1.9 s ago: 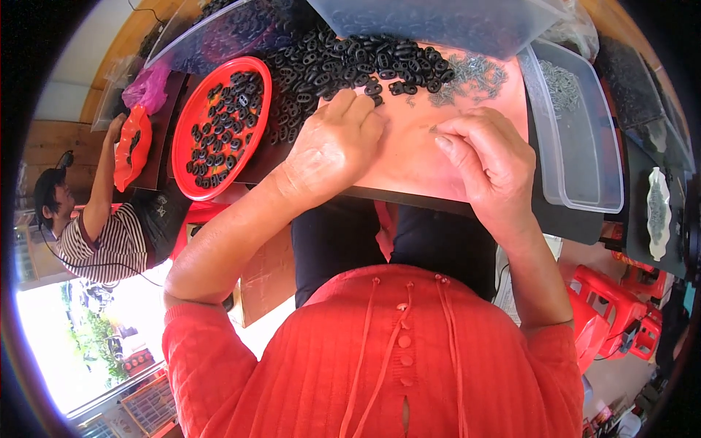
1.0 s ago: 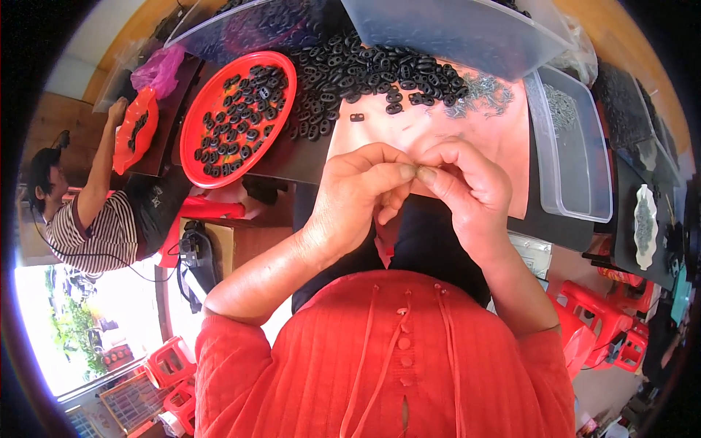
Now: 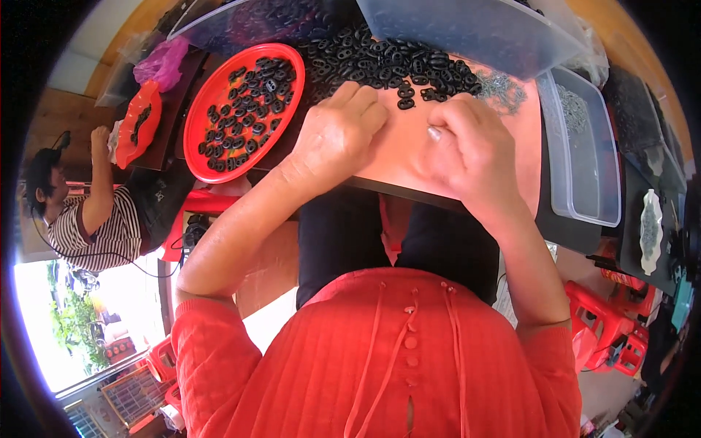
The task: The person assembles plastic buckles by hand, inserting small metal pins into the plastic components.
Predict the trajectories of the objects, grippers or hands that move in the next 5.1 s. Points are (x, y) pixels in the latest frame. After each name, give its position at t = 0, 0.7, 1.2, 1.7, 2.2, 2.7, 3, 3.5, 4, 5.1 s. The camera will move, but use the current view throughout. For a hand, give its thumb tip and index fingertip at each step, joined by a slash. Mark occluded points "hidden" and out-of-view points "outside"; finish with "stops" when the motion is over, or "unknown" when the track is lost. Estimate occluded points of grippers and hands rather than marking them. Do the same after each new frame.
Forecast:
small black plastic buckle insert: (382, 121) (397, 132) (417, 137) (413, 134) (403, 128) (403, 132) (403, 137) (399, 136) (367, 121) (378, 123)
small metal pin: (429, 143) (439, 132) (430, 131) (419, 131) (409, 127) (411, 131) (410, 136) (410, 133) (375, 118) (385, 120)
left hand: (369, 125)/(377, 118) (394, 138)/(392, 128) (417, 143)/(415, 144) (409, 138)/(410, 134) (399, 134)/(402, 132) (399, 134)/(399, 139) (401, 139)/(398, 146) (399, 138)/(399, 144) (362, 120)/(369, 123) (376, 124)/(381, 129)
right hand: (438, 133)/(437, 117) (446, 137)/(453, 135) (428, 136)/(430, 132) (429, 131)/(433, 131) (416, 130)/(421, 132) (422, 136)/(426, 128) (423, 135)/(424, 131) (420, 140)/(425, 135) (430, 101)/(424, 97) (418, 105)/(419, 102)

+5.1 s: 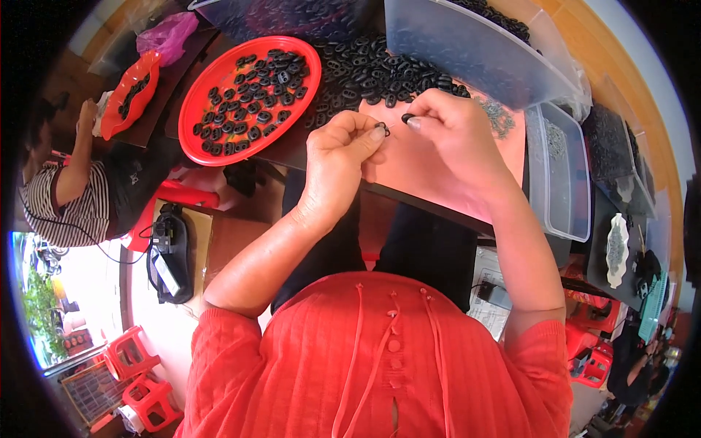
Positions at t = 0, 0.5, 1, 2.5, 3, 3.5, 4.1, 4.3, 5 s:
small black plastic buckle insert: (382, 129) (395, 130) (397, 128) (386, 160) hidden hidden hidden hidden hidden
black oval plastic buckle frame: (409, 118) (418, 121) (406, 128) (387, 160) hidden hidden hidden hidden hidden
small metal pin: hidden hidden hidden hidden (462, 153) (446, 158) (451, 159) (458, 152) (452, 163)
left hand: (379, 130)/(381, 136) (390, 131)/(391, 138) (393, 131)/(394, 137) (394, 171)/(382, 156) (345, 116)/(356, 103) (396, 148)/(393, 143) (433, 151)/(429, 156) (419, 105)/(426, 98) (380, 135)/(383, 125)
right hand: (418, 119)/(419, 116) (426, 120)/(423, 126) (415, 124)/(415, 133) (409, 157)/(405, 171) (472, 161)/(474, 160) (453, 167)/(450, 160) (456, 167)/(462, 166) (466, 164)/(471, 162) (458, 171)/(463, 170)

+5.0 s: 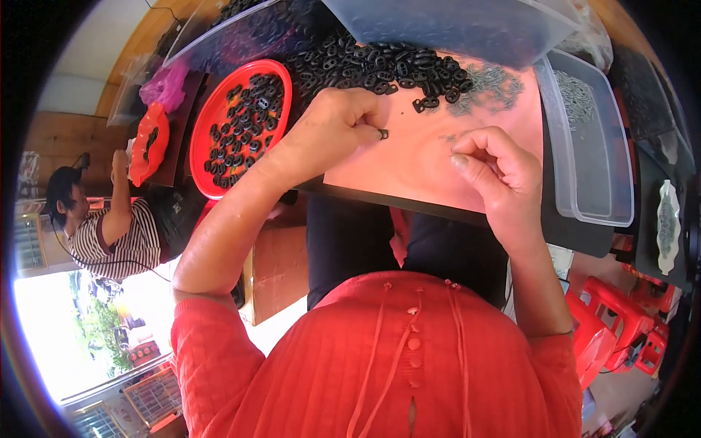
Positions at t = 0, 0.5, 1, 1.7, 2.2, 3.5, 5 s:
small black plastic buckle insert: (383, 134) (385, 137) (394, 140) (392, 143) (396, 153) (398, 153) (393, 149)
small metal pin: (450, 152) (450, 150) (440, 144) (398, 141) (400, 147) stops
left hand: (373, 134)/(374, 123) (374, 137)/(379, 125) (393, 144)/(387, 142) (388, 143)/(389, 146) (393, 153)/(396, 157) (389, 152)/(393, 157) (391, 149)/(389, 159)
right hand: (459, 160)/(465, 157) (458, 158)/(462, 154) (447, 152)/(453, 152) (407, 139)/(407, 142) (409, 141)/(407, 143) (420, 155)/(421, 149) (413, 152)/(423, 147)

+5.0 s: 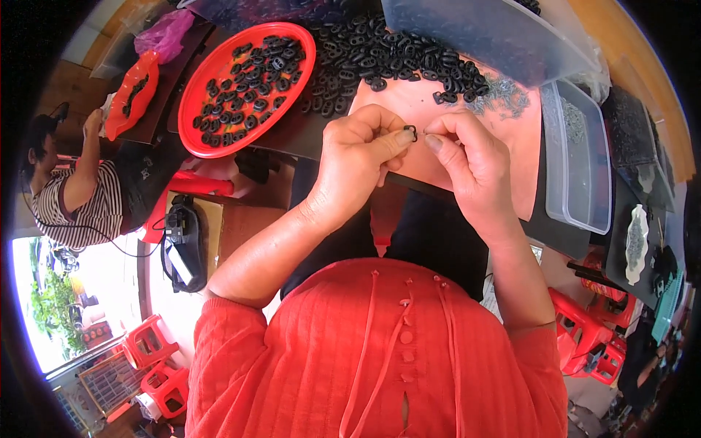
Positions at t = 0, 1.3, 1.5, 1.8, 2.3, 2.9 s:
small black plastic buckle insert: (411, 132) (377, 132) (372, 131) (372, 131) (358, 91) (394, 87)
small metal pin: (422, 134) (386, 130) (380, 128) (381, 127) hidden hidden
black oval plastic buckle frame: (438, 97) (401, 106) (404, 107) (404, 109) (398, 131) (387, 157)
left hand: (410, 132)/(404, 141) (370, 133)/(373, 136) (361, 129)/(368, 134) (362, 128)/(369, 133) (347, 91)/(354, 91) (380, 83)/(392, 92)
right hand: (432, 139)/(443, 135) (408, 102)/(407, 100) (429, 91)/(428, 87) (409, 106)/(423, 104) (410, 132)/(407, 126) (395, 155)/(395, 145)

